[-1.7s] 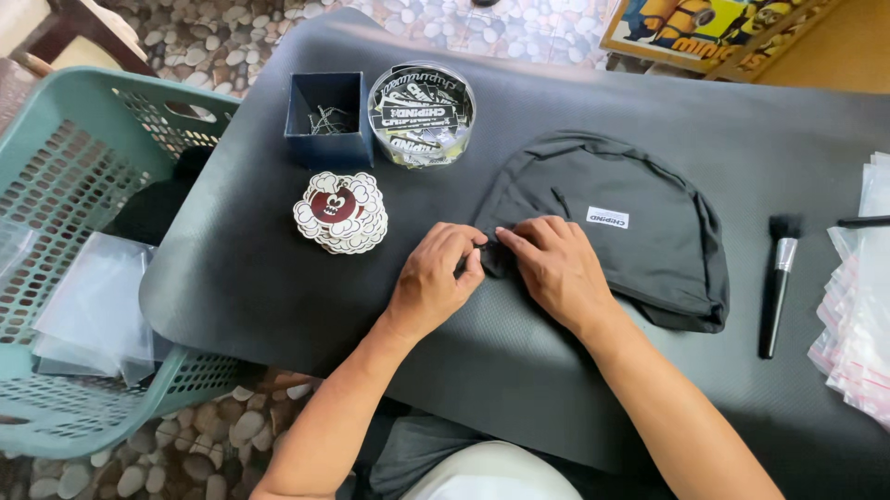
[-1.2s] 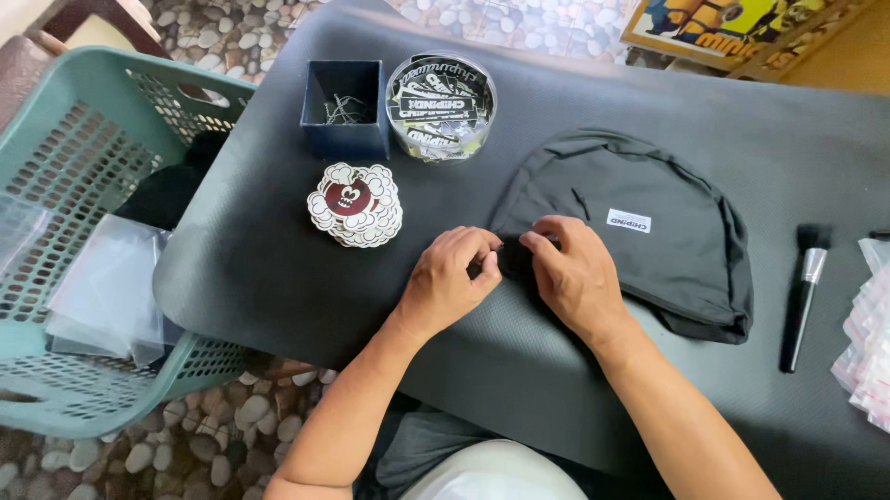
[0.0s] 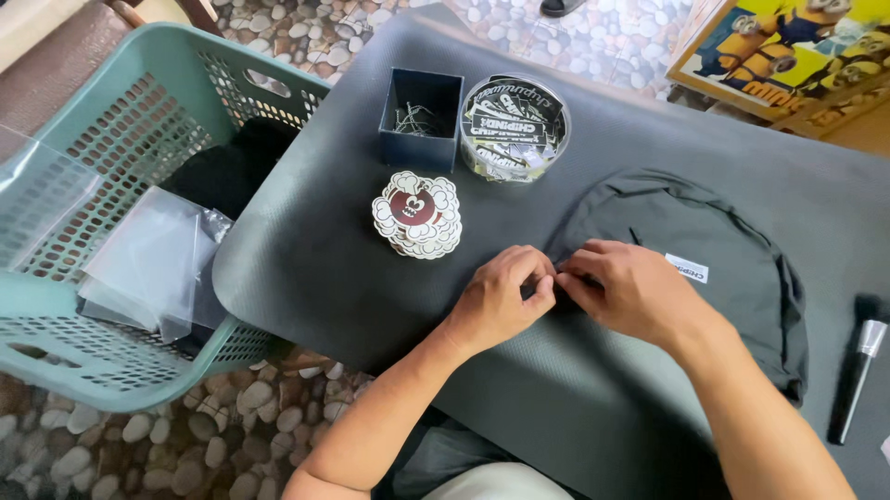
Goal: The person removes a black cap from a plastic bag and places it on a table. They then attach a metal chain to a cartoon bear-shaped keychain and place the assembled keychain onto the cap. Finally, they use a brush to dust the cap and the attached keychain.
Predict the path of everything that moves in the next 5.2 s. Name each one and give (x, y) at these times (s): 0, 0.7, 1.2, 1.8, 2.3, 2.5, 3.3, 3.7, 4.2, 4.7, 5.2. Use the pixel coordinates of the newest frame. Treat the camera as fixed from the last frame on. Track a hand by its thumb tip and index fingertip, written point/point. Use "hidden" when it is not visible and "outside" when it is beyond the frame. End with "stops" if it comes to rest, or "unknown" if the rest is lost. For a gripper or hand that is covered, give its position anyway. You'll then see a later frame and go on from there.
maroon and white cartoon skull tag: (412, 206) (412, 206) (410, 208) (555, 200) (600, 250) (608, 250) hidden hidden (605, 253) stops
thin metal ball chain: hidden hidden hidden hidden hidden hidden hidden hidden (431, 66) (425, 81) (417, 78)
left hand: (552, 277)/(537, 287) (548, 282)/(537, 280) (556, 299)/(555, 267) (557, 288)/(546, 279) (556, 292)/(546, 286) stops
right hand: (564, 282)/(572, 276) (425, 130)/(427, 126) (413, 248)/(409, 187) (539, 242)/(575, 206) (580, 265)/(606, 230) (588, 265)/(614, 225) (443, 129)/(433, 134) (419, 119)/(421, 124) (435, 52)/(430, 50) (430, 71)/(422, 63) (425, 77)/(433, 75)

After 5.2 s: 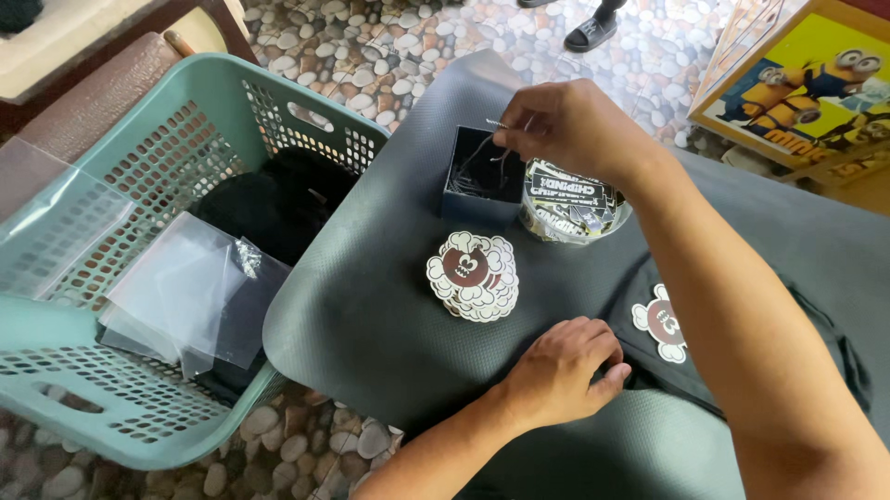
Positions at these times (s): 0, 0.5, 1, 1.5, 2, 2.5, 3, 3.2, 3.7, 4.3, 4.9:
maroon and white cartoon skull tag: (663, 322) (663, 322) (663, 322) (663, 322) (663, 322) (666, 317) (686, 294) (713, 301) (750, 284) (727, 267) (724, 277)
thin metal ball chain: (489, 142) (501, 121) (482, 133) (657, 171) (722, 316) (781, 322) (782, 306) (753, 296) (769, 308) (775, 312) (762, 316)
left hand: (624, 369)/(608, 364) (624, 369)/(608, 366) (620, 369)/(606, 366) (619, 376)/(617, 368) (650, 364)/(650, 338) (674, 364)/(680, 290) (677, 335)/(730, 270) (692, 343)/(759, 285) (750, 311)/(729, 302) (737, 279)/(726, 278) (736, 287)/(725, 290)
right hand: (499, 142)/(506, 139) (507, 111)/(518, 108) (497, 128)/(507, 133) (665, 179)/(673, 178) (750, 308)/(743, 295) (795, 314)/(800, 316) (805, 322)/(781, 314) (764, 314)/(740, 307) (779, 303)/(752, 312) (787, 317)/(788, 309) (775, 320)/(781, 318)

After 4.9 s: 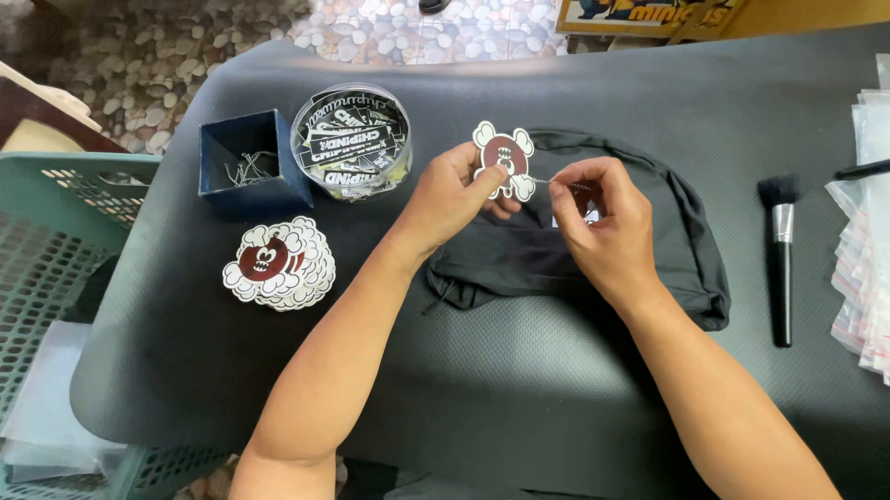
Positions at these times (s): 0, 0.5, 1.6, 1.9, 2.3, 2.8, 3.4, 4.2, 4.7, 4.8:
maroon and white cartoon skull tag: (503, 160) (504, 159) (508, 163) (511, 163) (511, 165) (513, 165) (521, 169) (494, 207) (486, 212) (486, 212)
thin metal ball chain: (545, 182) (543, 183) (518, 185) (517, 186) (515, 191) (511, 198) (526, 196) (501, 235) (482, 259) (477, 258)
left hand: (509, 165)/(509, 172) (507, 162)/(507, 173) (519, 174)/(513, 186) (521, 176)/(517, 188) (517, 177)/(513, 189) (521, 172)/(515, 189) (526, 203)/(524, 188) (466, 251)/(466, 249) (458, 280)/(445, 270) (457, 292)/(436, 286)
right hand: (558, 181)/(561, 176) (556, 179)/(552, 177) (530, 200)/(521, 181) (527, 202)/(519, 183) (522, 206)/(516, 187) (519, 203)/(517, 198) (536, 197)/(531, 195) (504, 239)/(512, 233) (483, 266)/(487, 260) (481, 264)/(486, 263)

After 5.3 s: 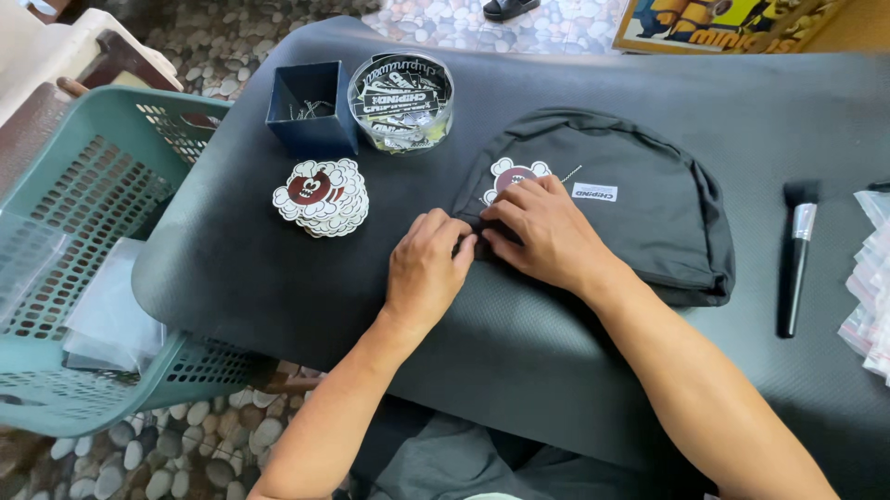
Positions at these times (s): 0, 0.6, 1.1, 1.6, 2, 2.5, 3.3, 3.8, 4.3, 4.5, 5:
thin metal ball chain: (487, 203) (487, 203) (487, 203) (487, 203) (487, 203) (474, 209) stops
left hand: (471, 239)/(465, 234) (458, 219)/(457, 222) (460, 221)/(465, 220) stops
right hand: (488, 232)/(488, 216) (490, 219)/(487, 204) (474, 222)/(473, 208) (476, 214)/(479, 205) (468, 217)/(470, 204) (481, 212)/(477, 205) (475, 218)/(482, 218) (476, 215)/(479, 214) stops

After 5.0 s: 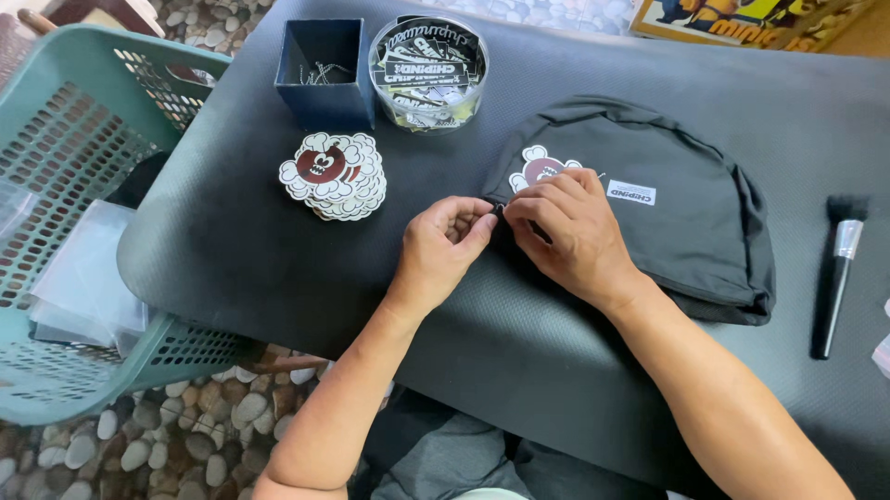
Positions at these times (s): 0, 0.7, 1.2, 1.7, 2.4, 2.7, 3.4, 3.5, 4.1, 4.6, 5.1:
maroon and white cartoon skull tag: (544, 169) (544, 169) (544, 169) (544, 169) (544, 169) (544, 169) (544, 169) (544, 169) (544, 169) (542, 181) (545, 198)
thin metal ball chain: (503, 208) (500, 206) (503, 206) (502, 207) (500, 207) (500, 208) (500, 211) (500, 212) (510, 208) (522, 205) (527, 214)
left hand: (492, 219)/(492, 209) (490, 219)/(491, 209) (491, 219)/(492, 210) (493, 221)/(494, 211) (495, 223)/(499, 211) (494, 223)/(500, 212) (495, 225)/(502, 215) (495, 225)/(501, 215) (507, 223)/(504, 208) (512, 203)/(510, 200) (522, 198)/(518, 199)
right hand: (513, 209)/(509, 212) (513, 210)/(510, 210) (511, 212)/(510, 213) (513, 209)/(512, 212) (510, 209)/(510, 212) (503, 217)/(506, 210) (506, 215)/(508, 209) (506, 215)/(511, 213) (519, 210)/(525, 209) (561, 210)/(568, 200) (566, 194)/(559, 187)

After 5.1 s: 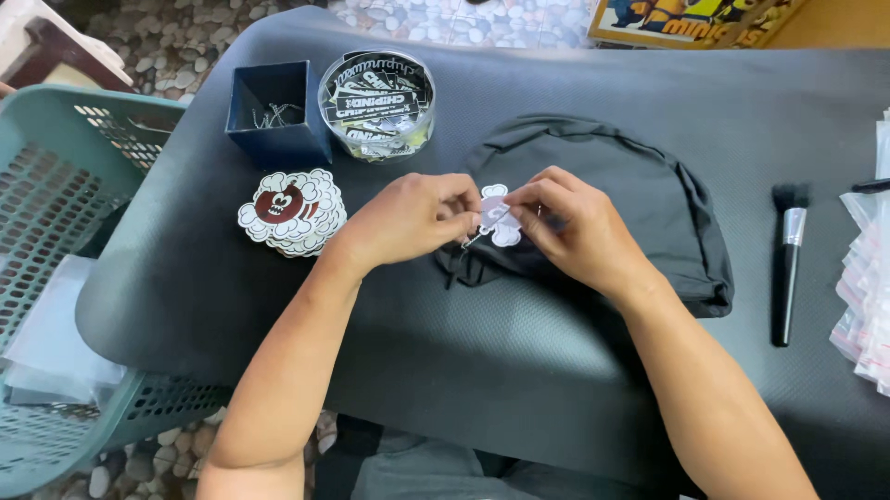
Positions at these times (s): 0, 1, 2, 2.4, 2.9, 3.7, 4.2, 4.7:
maroon and white cartoon skull tag: (498, 215) (495, 214) (494, 233) (495, 229) (492, 233) stops
thin metal ball chain: (481, 232) (477, 231) (487, 211) (478, 211) (489, 211) (488, 218) (500, 206) (505, 203)
left hand: (472, 219)/(469, 220) (474, 181)/(478, 175) (495, 197)/(494, 186) (481, 174)/(480, 167) (498, 198)/(498, 186) (497, 206)/(499, 201) (503, 225)/(505, 210) (500, 224)/(504, 197)
right hand: (514, 211)/(507, 204) (515, 205)/(513, 196) (514, 193)/(511, 185) (514, 194)/(516, 185) (508, 195)/(516, 164) (494, 201)/(493, 176) (510, 190)/(510, 185) (517, 188)/(516, 184)

